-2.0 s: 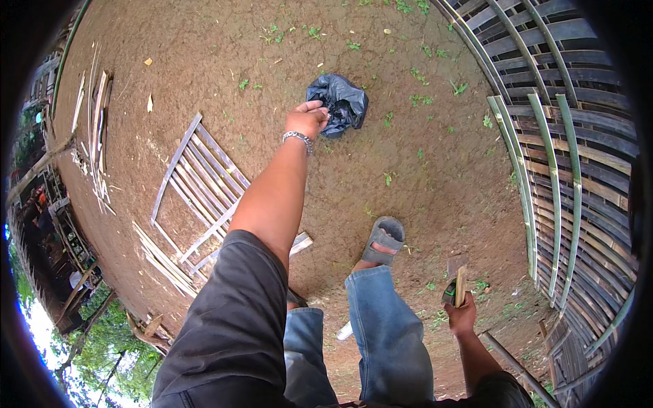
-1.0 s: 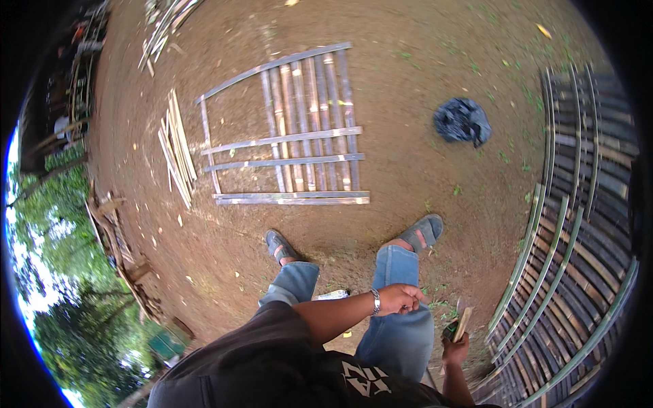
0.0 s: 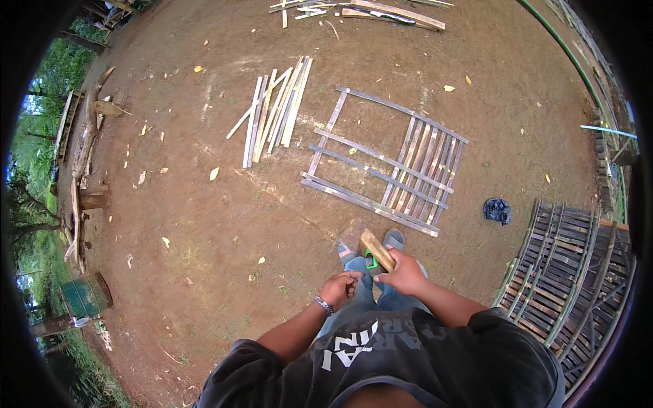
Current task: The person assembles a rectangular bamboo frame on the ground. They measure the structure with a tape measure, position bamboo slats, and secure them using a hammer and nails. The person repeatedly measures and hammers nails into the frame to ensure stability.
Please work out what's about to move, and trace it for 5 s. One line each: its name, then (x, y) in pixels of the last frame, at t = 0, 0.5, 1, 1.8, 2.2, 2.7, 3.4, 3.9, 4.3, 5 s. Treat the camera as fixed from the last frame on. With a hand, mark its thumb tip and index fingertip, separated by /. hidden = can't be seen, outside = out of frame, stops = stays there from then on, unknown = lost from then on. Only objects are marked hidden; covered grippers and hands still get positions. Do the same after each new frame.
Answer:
wooden-handled hatchet hammer: (374, 248) (377, 250) (361, 249) (295, 231) (295, 233) (282, 231) (330, 246) (341, 221) (347, 216) (327, 192)
green and black tape measure: (371, 261) (370, 265) (347, 279) hidden hidden hidden (311, 241) (339, 222) (335, 217) (335, 216)
dark grey bamboo slat: (380, 175) (380, 175) (380, 175) (380, 175) (380, 175) (380, 175) (380, 175) (368, 168) stops
left hand: (353, 277)/(361, 276) (374, 264)/(377, 275) (287, 301)/(289, 297) (217, 258)/(224, 257) (205, 231)/(211, 232) (194, 197)/(198, 203) (235, 184)/(234, 186) (311, 151)/(312, 146) (317, 150)/(316, 145) (316, 154)/(313, 148)
right hand: (376, 279)/(386, 261) (379, 291)/(389, 265) (346, 290)/(361, 277) (288, 255)/(295, 249) (264, 234)/(269, 234) (246, 222)/(251, 225) (301, 250)/(315, 250) (335, 231)/(345, 225) (334, 223)/(347, 218) (312, 194)/(321, 198)

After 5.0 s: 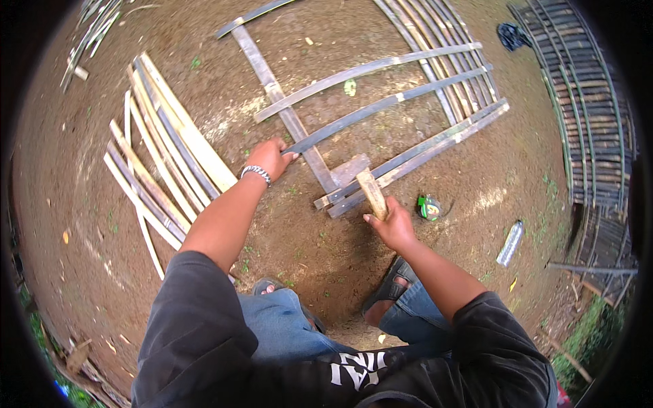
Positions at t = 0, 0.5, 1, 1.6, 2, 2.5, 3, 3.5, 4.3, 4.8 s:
wooden-handled hatchet hammer: (368, 188) (353, 234) (365, 236) (377, 241) (356, 263) (342, 255) stops
green and black tape measure: (428, 208) (428, 208) (429, 208) (384, 181) (370, 202) (359, 226) (382, 248) (383, 242) (379, 252) (379, 252)
left hand: (297, 155)/(281, 154) (297, 154)/(282, 151) (299, 152)/(285, 148) (356, 234)/(355, 229) (339, 253)/(337, 243) (346, 215)/(343, 212) (312, 139)/(306, 138) stops
right hand: (366, 217)/(382, 207) (365, 254)/(374, 238) (425, 221)/(437, 195) (379, 193)/(392, 167) (375, 199)/(371, 181) (355, 238)/(359, 206) (378, 254)/(379, 236) (379, 245)/(378, 228) (373, 257)/(379, 237) (373, 258)/(379, 238)

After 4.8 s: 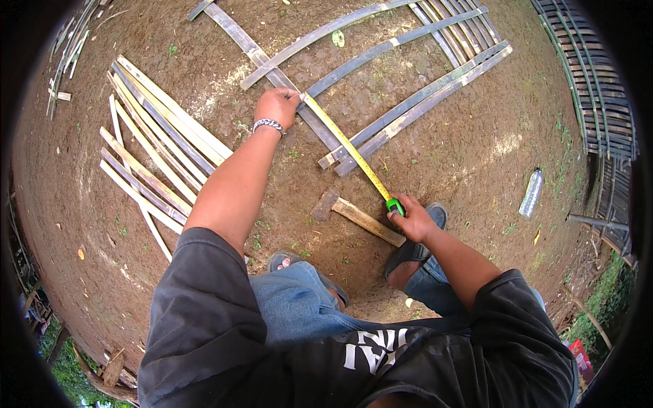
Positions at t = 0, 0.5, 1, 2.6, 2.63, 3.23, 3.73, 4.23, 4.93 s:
green and black tape measure: (395, 208) (395, 208) (395, 208) (445, 174) stops
small metal nails: hidden hidden hidden hidden hidden hidden (264, 138) (270, 131) (301, 107)
left hand: (303, 97)/(297, 99) (302, 96)/(295, 99) (302, 100)/(294, 99) (303, 108)/(283, 100) (303, 109)/(282, 101) (273, 129)/(271, 126) (266, 140)/(255, 132) (276, 129)/(263, 123) (302, 105)/(297, 104)
right hand: (390, 217)/(394, 194) (391, 216)/(394, 194) (391, 216)/(395, 196) (367, 145)/(367, 115) (362, 139)/(360, 110) (339, 115)/(316, 97) stops

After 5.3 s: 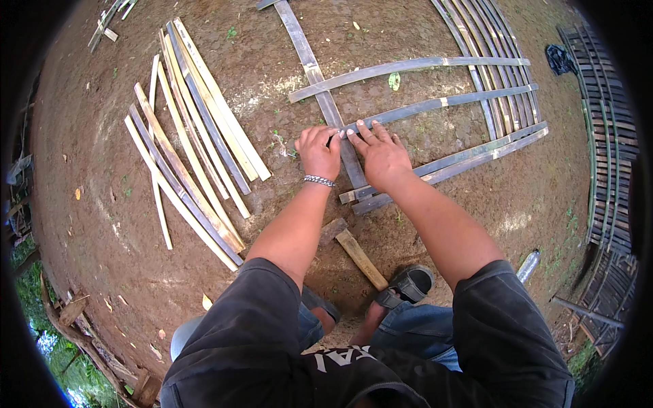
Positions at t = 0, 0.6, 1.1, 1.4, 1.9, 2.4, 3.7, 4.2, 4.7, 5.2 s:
wooden-handled hatchet hammer: (354, 251) (354, 251) (356, 251) (358, 251) (357, 243) (382, 159) (373, 159) (374, 158) (383, 118) (373, 85)
right hand: (373, 161)/(354, 132) (373, 162)/(355, 133) (365, 273)/(374, 253) (365, 277)/(374, 258) (368, 273)/(378, 255) (392, 201)/(399, 179) (385, 193)/(389, 169) (385, 193)/(389, 170) (377, 159)/(392, 136) (361, 124)/(386, 100)

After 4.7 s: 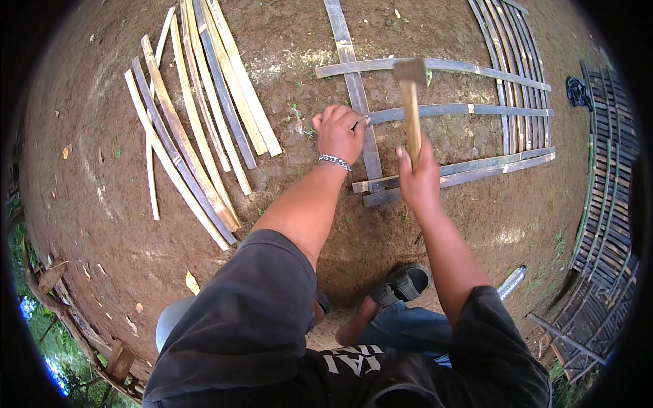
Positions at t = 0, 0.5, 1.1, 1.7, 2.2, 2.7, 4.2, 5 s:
wooden-handled hatchet hammer: (411, 112) (410, 79) (406, 135) (398, 150) (385, 150) (391, 150) (416, 132) (401, 151)
dark grey bamboo slat: (460, 108) (462, 110) (460, 109) (462, 110) (462, 110) (464, 113) (426, 107) (463, 109)
left hand: (366, 123)/(361, 122) (354, 127)/(351, 117) (352, 127)/(347, 120) stops
right hand: (399, 153)/(417, 132) (386, 113)/(415, 94) (404, 167)/(415, 145) (404, 182)/(411, 152) (406, 184)/(412, 152) (411, 186)/(418, 155) (410, 177)/(423, 147) (404, 181)/(417, 158)

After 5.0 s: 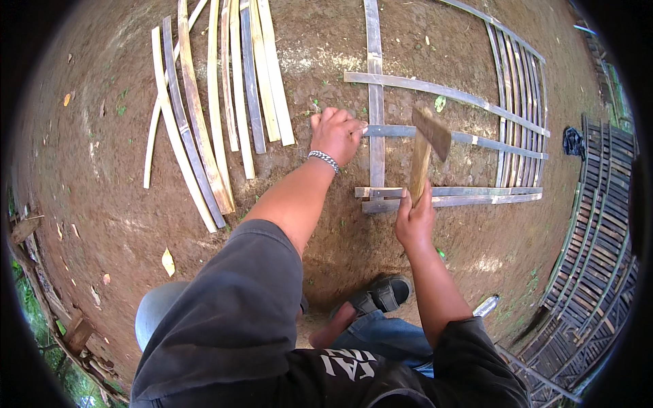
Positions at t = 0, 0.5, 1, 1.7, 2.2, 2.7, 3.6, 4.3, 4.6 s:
wooden-handled hatchet hammer: (421, 160) (454, 203) (385, 248) (416, 268) stops
green and black tape measure: (441, 261) (441, 261) (441, 261) (434, 260) (486, 218) (407, 189) (380, 236) (401, 299) (403, 295)
left hand: (361, 131)/(362, 128) (346, 72)/(344, 68) (335, 108)/(335, 102) (292, 118)/(285, 107) (301, 200)/(290, 179) (394, 177)/(379, 173) (348, 227)/(349, 214) (263, 34)/(268, 38) (355, 112)/(355, 118)
right hand: (403, 195)/(418, 175) (426, 227)/(440, 216) (386, 270)/(393, 250) (420, 267)/(437, 249) (456, 224)/(475, 189) (385, 206)/(401, 158) (351, 248)/(370, 205) (367, 297)/(372, 269) (374, 298)/(381, 271)

